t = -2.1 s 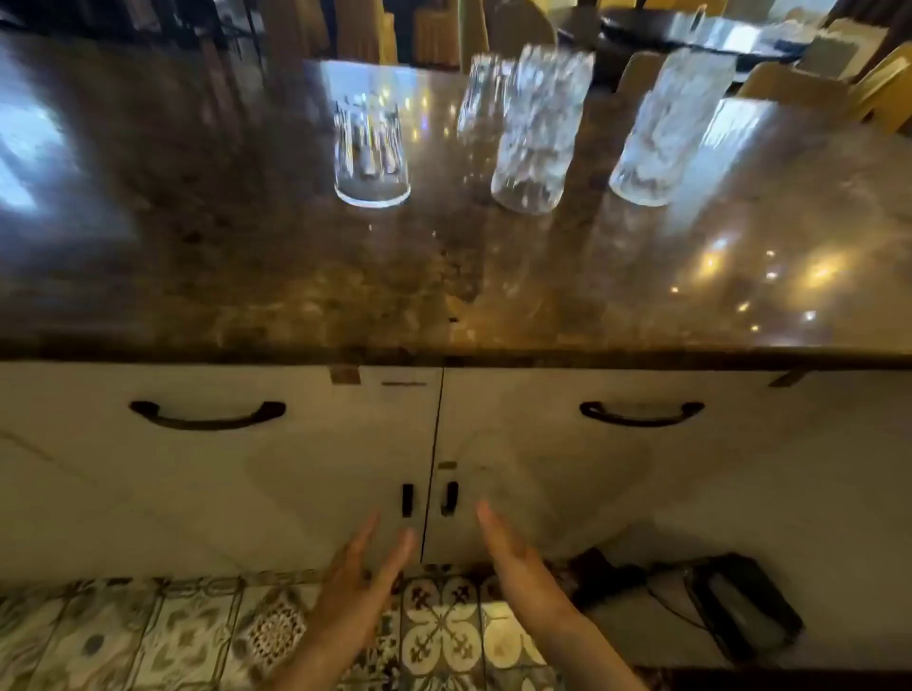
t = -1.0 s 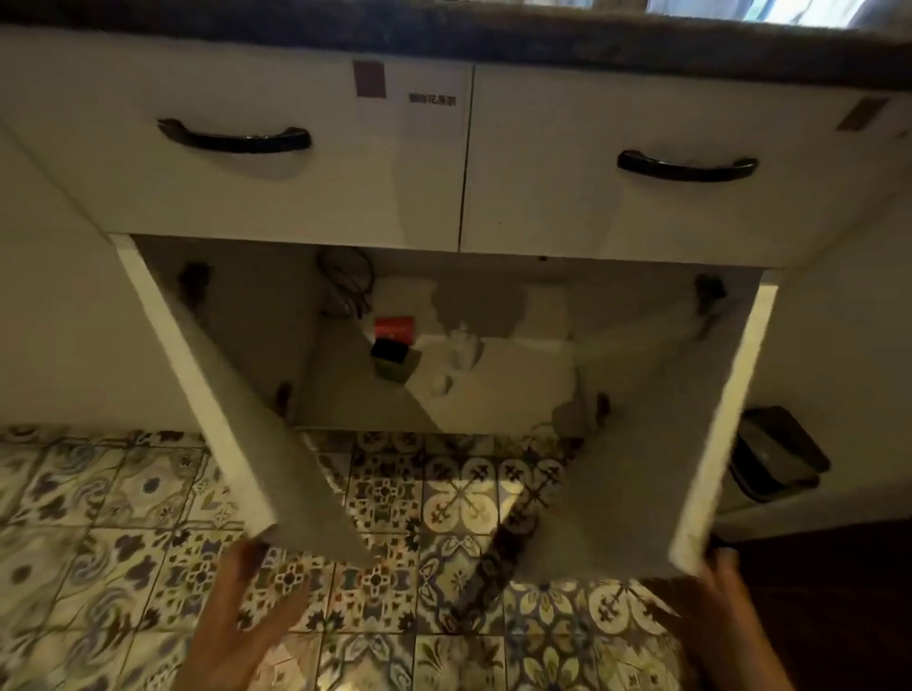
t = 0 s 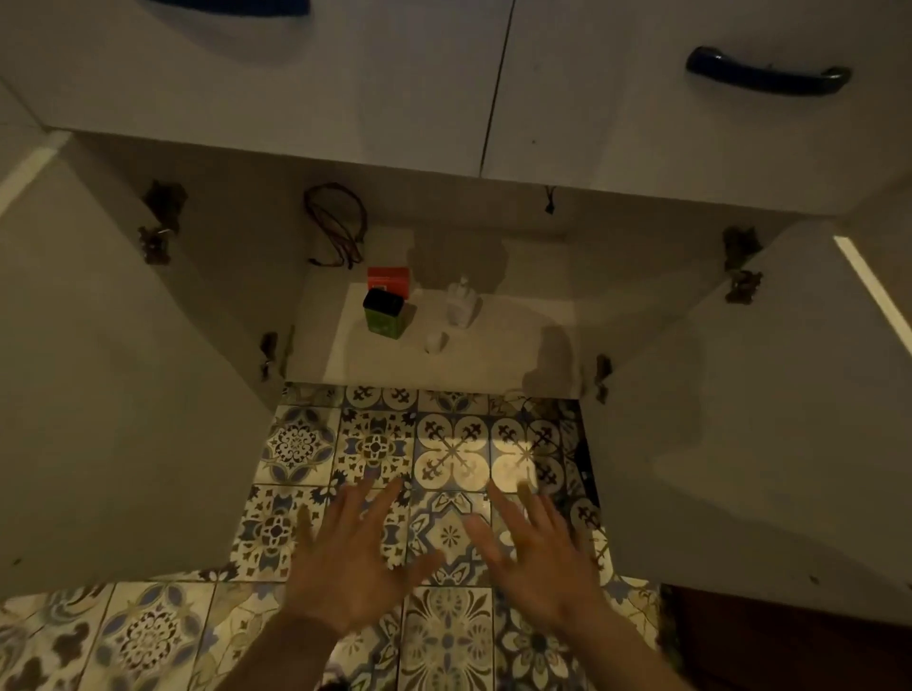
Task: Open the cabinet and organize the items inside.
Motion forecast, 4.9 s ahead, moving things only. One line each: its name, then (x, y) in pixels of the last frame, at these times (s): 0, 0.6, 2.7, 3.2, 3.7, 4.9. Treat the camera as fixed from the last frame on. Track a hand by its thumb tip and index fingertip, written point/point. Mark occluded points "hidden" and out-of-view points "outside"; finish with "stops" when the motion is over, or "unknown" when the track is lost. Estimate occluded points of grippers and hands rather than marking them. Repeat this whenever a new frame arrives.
green tin with black lid: (383, 312) (383, 312) (323, 274) (319, 273) stops
white pump bottle: (460, 303) (460, 303) (333, 316) (302, 298) stops
red box: (389, 281) (389, 281) (389, 281) (389, 281) (388, 284) (311, 347)
small white jar: (435, 341) (435, 341) (435, 341) (435, 341) hidden (318, 316)

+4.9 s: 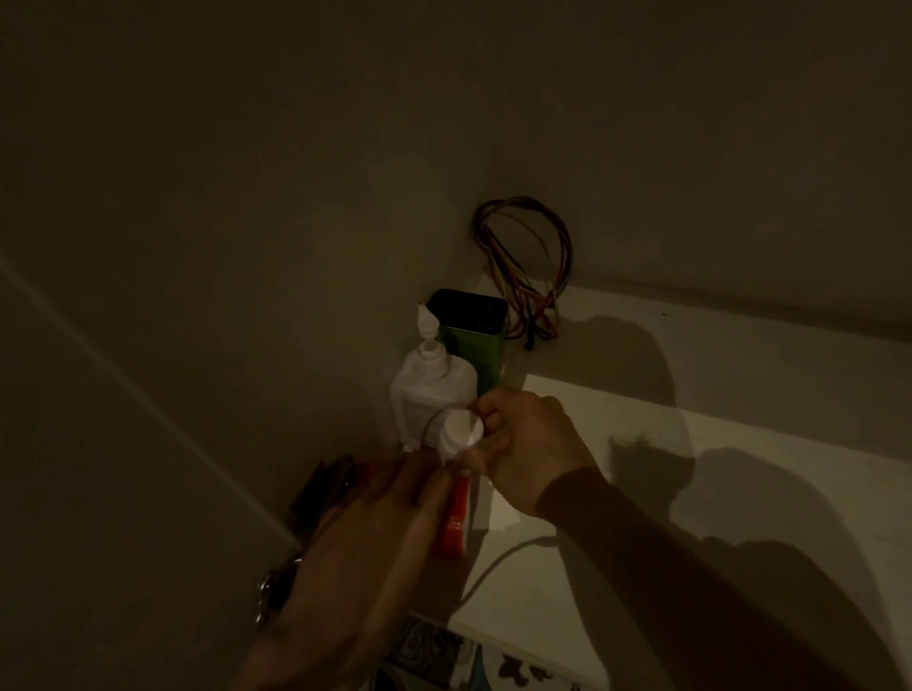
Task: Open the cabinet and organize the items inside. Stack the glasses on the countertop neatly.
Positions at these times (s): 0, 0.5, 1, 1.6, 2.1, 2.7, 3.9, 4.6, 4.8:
red box: (428, 513) (418, 540) (414, 535) (400, 529) (400, 529) (400, 529) (400, 529) hidden hidden
small white jar: (459, 433) (410, 452) (391, 443) (398, 449) (398, 449) (398, 449) (398, 449) hidden hidden
left hand: (440, 590)/(457, 495) (391, 636)/(430, 549) (394, 603)/(425, 527) (781, 545)/(708, 419) (856, 565)/(757, 434) (873, 585)/(760, 440) unknown
right hand: (461, 457)/(464, 431) (428, 453)/(425, 438) (401, 443)/(407, 411) (811, 517)/(817, 459) (855, 527)/(866, 462) (867, 550)/(873, 487) unknown

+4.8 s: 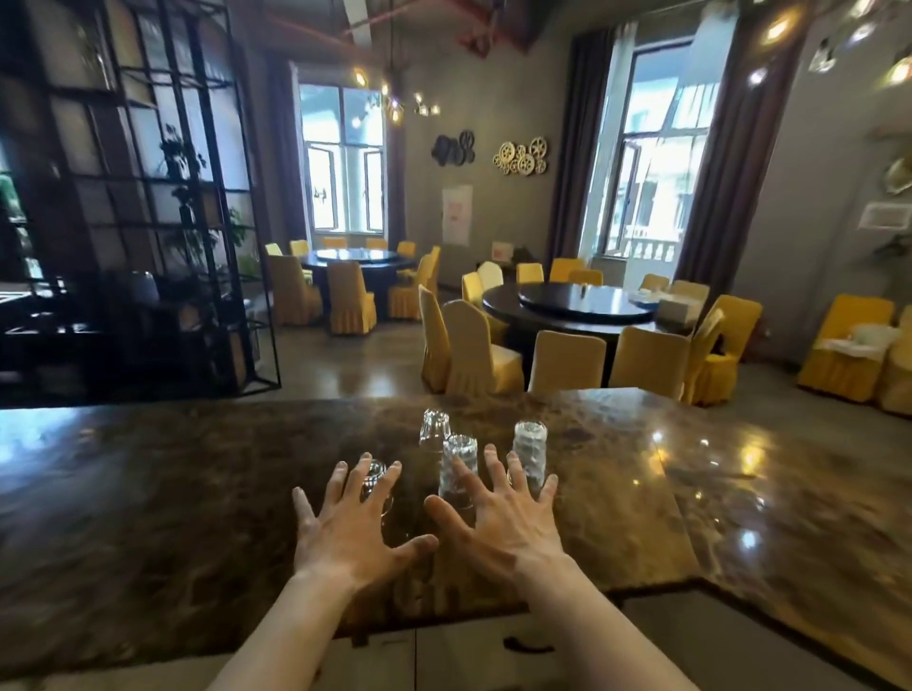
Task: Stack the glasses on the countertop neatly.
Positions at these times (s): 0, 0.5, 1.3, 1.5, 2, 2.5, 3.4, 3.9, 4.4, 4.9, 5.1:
short clear glass: (375, 484) (375, 484) (378, 491) (382, 482) (375, 464) (390, 476) hidden hidden hidden hidden hidden
short clear glass: (435, 429) (435, 429) (435, 429) (435, 429) (435, 429) (435, 429) (437, 420) (446, 396) (455, 421) (450, 420) (450, 409)
tall textured glass: (457, 469) (457, 469) (455, 475) (455, 469) (469, 464) (467, 460) (467, 452) stops
tall textured glass: (529, 453) (529, 453) (529, 453) (529, 453) (529, 453) (529, 453) (533, 446) (509, 406) (512, 427) stops
left hand: (433, 533)/(393, 456) (411, 511)/(383, 441) (364, 496)/(397, 467) (385, 486)/(402, 460) (396, 481)/(378, 446) (414, 495)/(387, 472) (435, 437)/(455, 428) (459, 405)/(437, 379) (467, 443)/(446, 411) (467, 435)/(435, 404) (442, 423)/(423, 405)
right hand: (433, 499)/(457, 450) (423, 474)/(453, 437) (453, 471)/(439, 454) (453, 446)/(447, 443) (450, 486)/(467, 450) (442, 484)/(461, 443) (513, 452)/(515, 441) (498, 425)/(516, 399) (492, 444)/(512, 418) (492, 449)/(514, 422) (515, 413)/(535, 389)

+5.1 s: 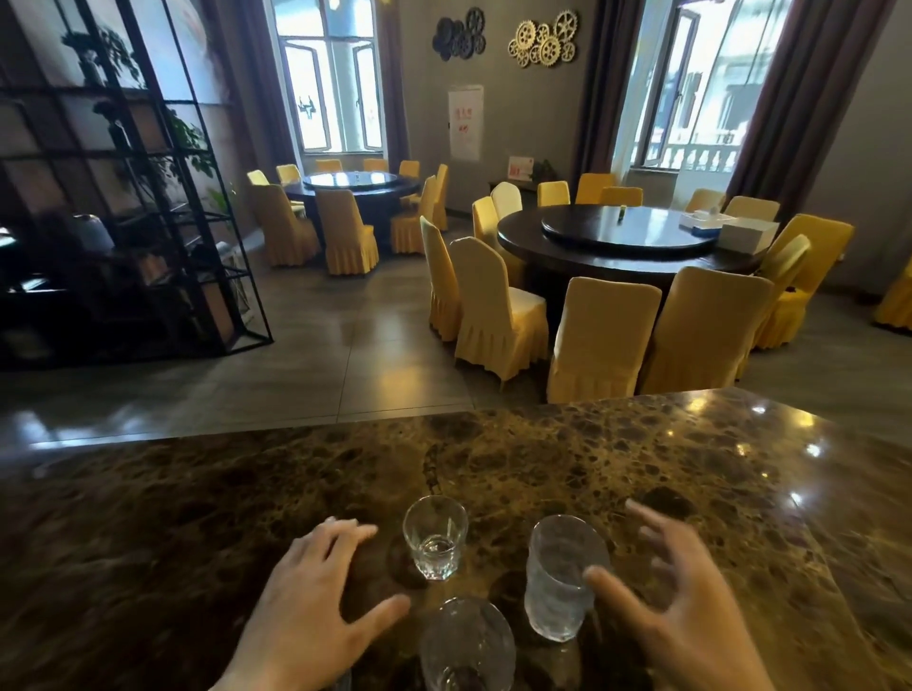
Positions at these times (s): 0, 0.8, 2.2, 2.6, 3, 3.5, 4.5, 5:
short clear glass: hidden outside (302, 685) stops
short clear glass: (435, 537) (415, 550) (323, 553) stops
tall textured glass: (467, 650) (467, 650) (467, 650) (482, 676) (480, 664) (460, 638) (437, 655) (437, 655)
tall textured glass: (563, 577) (563, 577) (551, 584) (559, 580) (445, 522) (414, 524) stops
left hand: (411, 603)/(383, 513) outside/(361, 616) outside/(502, 562) outside/(541, 598) (498, 689)/(520, 596) (472, 669)/(491, 568) (336, 555)/(306, 478) (329, 548)/(315, 470)
right hand: (581, 585)/(617, 494) (421, 570)/(382, 515) (540, 615)/(525, 491) (554, 600)/(525, 511) (438, 539)/(417, 459) (409, 542)/(385, 466) (461, 496)/(495, 456) outside/(280, 612)

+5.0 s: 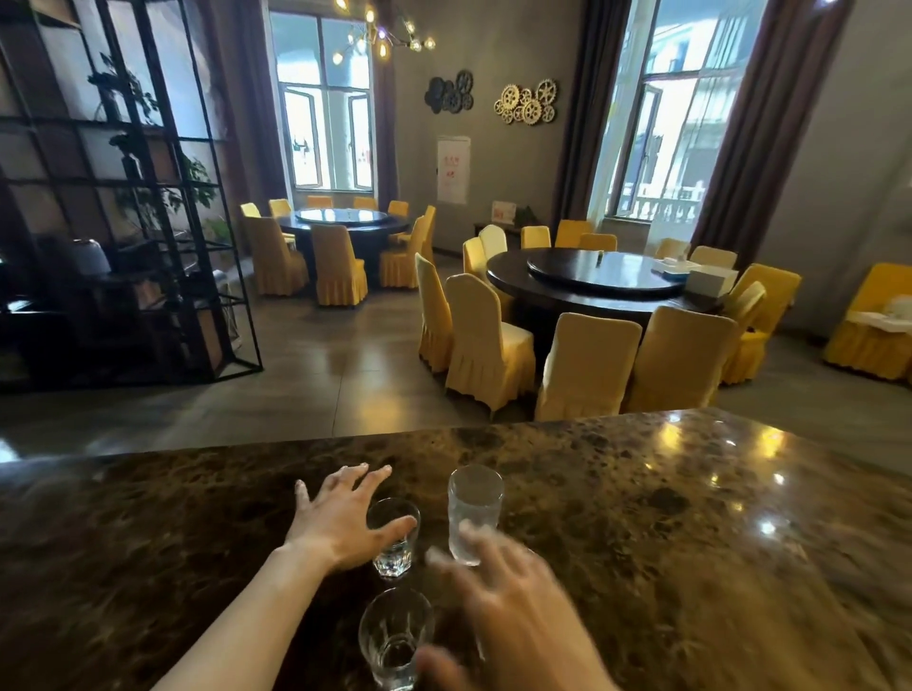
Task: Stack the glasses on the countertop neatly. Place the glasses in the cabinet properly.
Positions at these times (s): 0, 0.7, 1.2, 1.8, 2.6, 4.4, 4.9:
short clear glass: (396, 637) (380, 638) outside outside outside hidden hidden
short clear glass: (393, 537) (397, 540) (342, 615) outside outside outside outside
left hand: (412, 522)/(387, 463) (400, 555)/(429, 498) (359, 646)/(374, 557) outside outside outside outside
right hand: (403, 667)/(410, 551) (373, 652)/(357, 593) outside/(386, 690) outside outside unknown

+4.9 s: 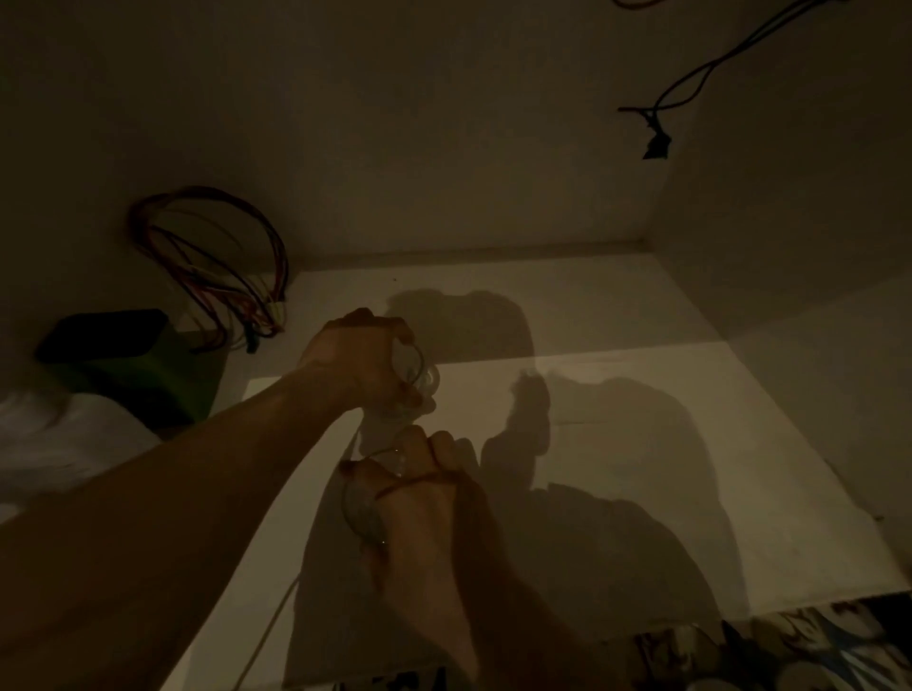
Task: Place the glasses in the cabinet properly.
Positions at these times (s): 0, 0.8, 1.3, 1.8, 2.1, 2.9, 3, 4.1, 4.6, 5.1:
left hand: (428, 403)/(408, 337) (430, 398)/(380, 331) (451, 541)/(360, 416) unknown

